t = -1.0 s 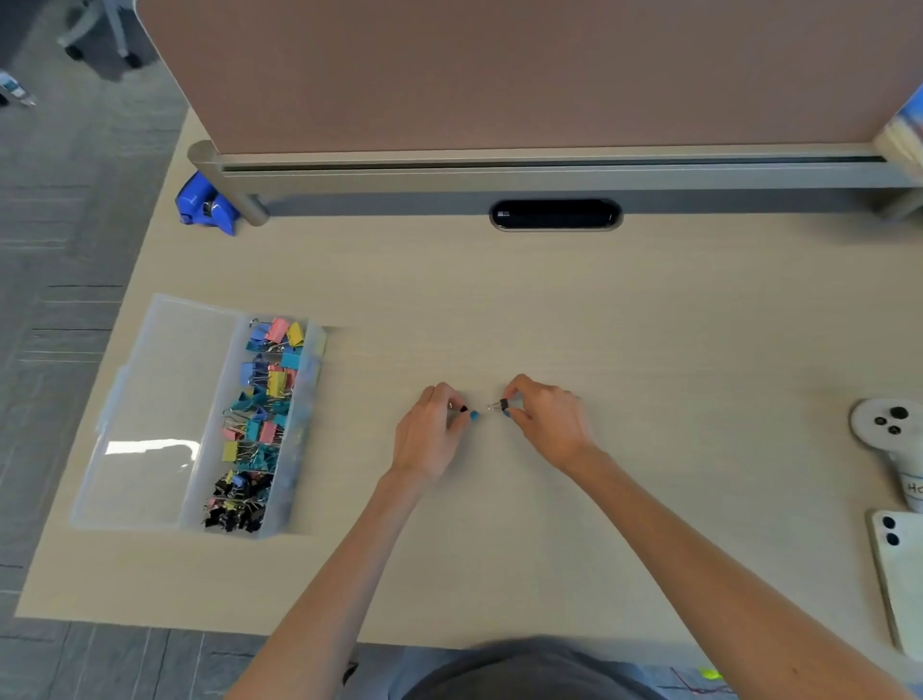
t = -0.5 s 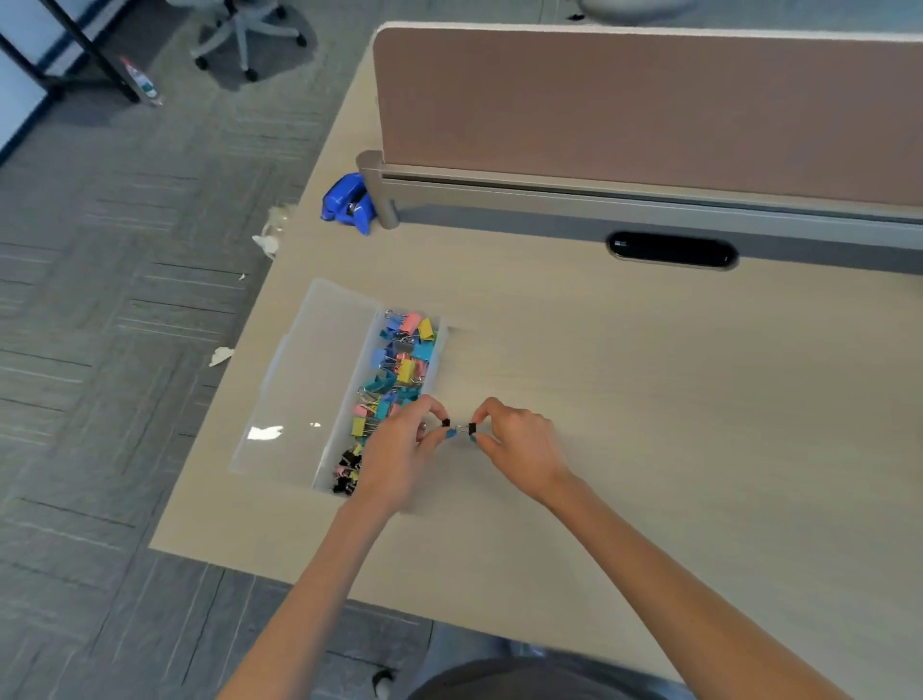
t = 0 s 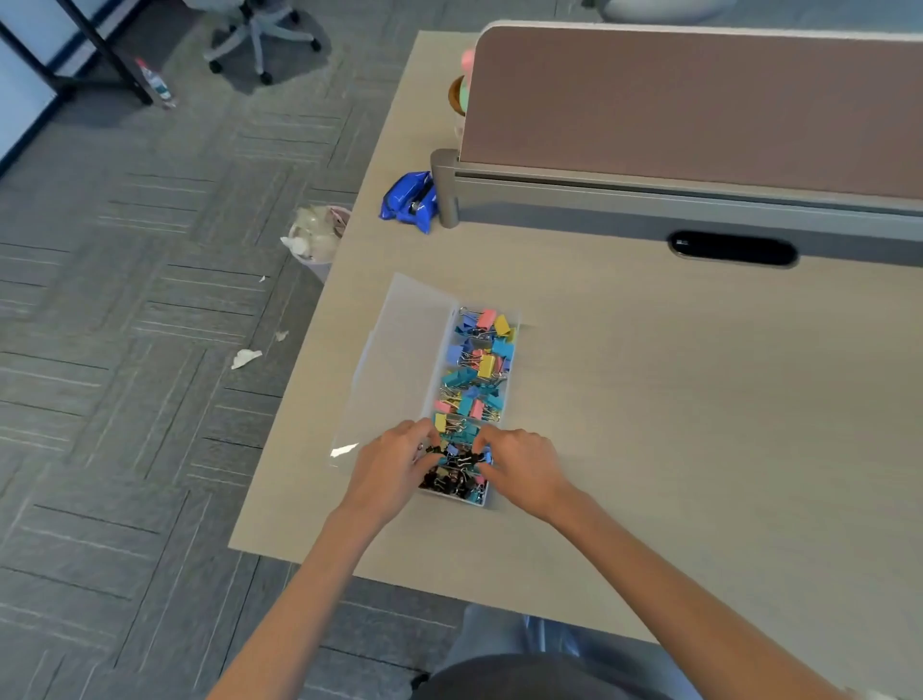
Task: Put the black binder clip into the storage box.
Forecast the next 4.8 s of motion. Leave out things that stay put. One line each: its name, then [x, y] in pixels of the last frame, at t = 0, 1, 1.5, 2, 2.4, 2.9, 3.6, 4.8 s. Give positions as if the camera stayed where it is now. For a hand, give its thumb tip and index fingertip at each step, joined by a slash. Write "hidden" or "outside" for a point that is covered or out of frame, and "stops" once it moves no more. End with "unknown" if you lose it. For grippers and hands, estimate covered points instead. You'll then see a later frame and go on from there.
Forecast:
clear plastic storage box: [464, 400] [464, 400] [461, 400] [497, 410] [532, 382] [555, 369] [550, 366] [633, 309]
left hand: [442, 452]/[436, 440] [384, 423]/[398, 413] [361, 395]/[356, 370] [412, 357]/[423, 335] [485, 308]/[510, 285] [537, 344]/[549, 318] [531, 414]/[546, 376] [608, 328]/[644, 303]
right hand: [478, 456]/[476, 439] [506, 451]/[479, 436] [513, 429]/[509, 418] [556, 416]/[555, 407] [624, 415]/[634, 399] [633, 406]/[672, 374] [580, 425]/[595, 358] [684, 382]/[686, 303]

